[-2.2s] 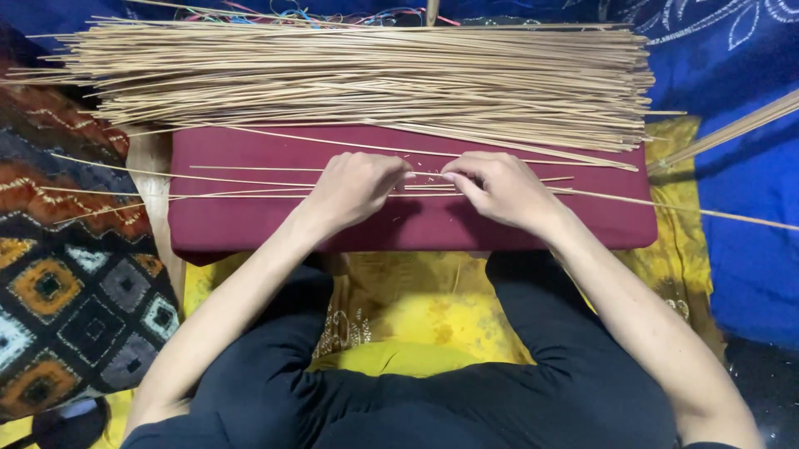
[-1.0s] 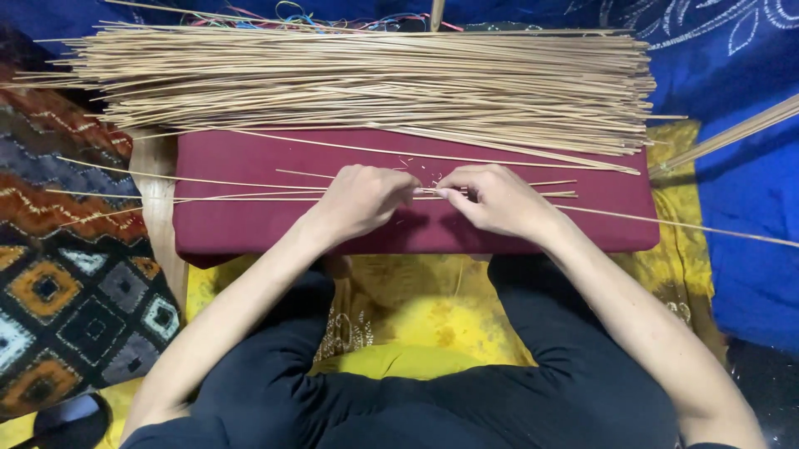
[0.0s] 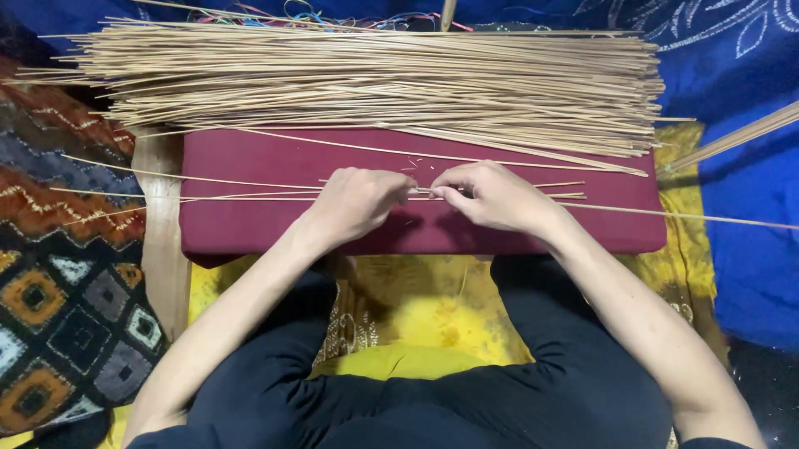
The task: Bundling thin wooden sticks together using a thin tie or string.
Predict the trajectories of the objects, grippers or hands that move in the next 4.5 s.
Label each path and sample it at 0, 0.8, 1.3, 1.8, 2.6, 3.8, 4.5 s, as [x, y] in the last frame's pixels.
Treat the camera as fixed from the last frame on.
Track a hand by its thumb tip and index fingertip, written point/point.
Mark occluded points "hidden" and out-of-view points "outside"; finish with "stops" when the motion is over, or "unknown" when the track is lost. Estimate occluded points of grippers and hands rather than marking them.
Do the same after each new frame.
long thin wooden stick: [655, 213] [644, 190] [637, 203] [611, 168] [559, 174] [381, 141] [315, 140]
left hand: [396, 193]/[403, 202] [356, 166]/[365, 171] [343, 144]/[357, 142] [352, 144]/[367, 143] [365, 157]/[381, 156] [408, 134]/[427, 133] [417, 137]/[438, 134]
right hand: [445, 194]/[441, 202] [444, 167]/[434, 173] [439, 155]/[430, 167] [436, 159]/[425, 161] [445, 169]/[428, 172] [496, 161]/[487, 156] [491, 156]/[482, 152]

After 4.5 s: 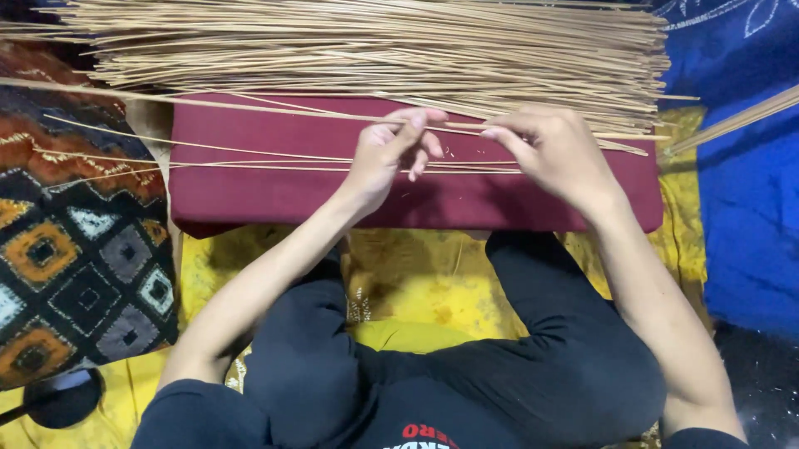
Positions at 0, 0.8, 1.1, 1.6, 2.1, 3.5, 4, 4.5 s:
long thin wooden stick: [312, 114] [186, 138] [165, 152] [154, 135] [151, 125] [147, 167] [152, 173] [154, 179]
left hand: [419, 113]/[439, 111] [459, 143]/[474, 141] [466, 154]/[480, 148] [459, 148]/[473, 148] [447, 151]/[452, 149] [440, 169]/[444, 164] [440, 174]/[448, 169] [424, 173]/[433, 182]
right hand: [494, 134]/[485, 130] [494, 157]/[479, 152] [490, 165]/[473, 159] [484, 165]/[471, 160] [503, 129]/[487, 131] [482, 162]/[469, 163] [476, 166]/[465, 165] [478, 172]/[469, 171]

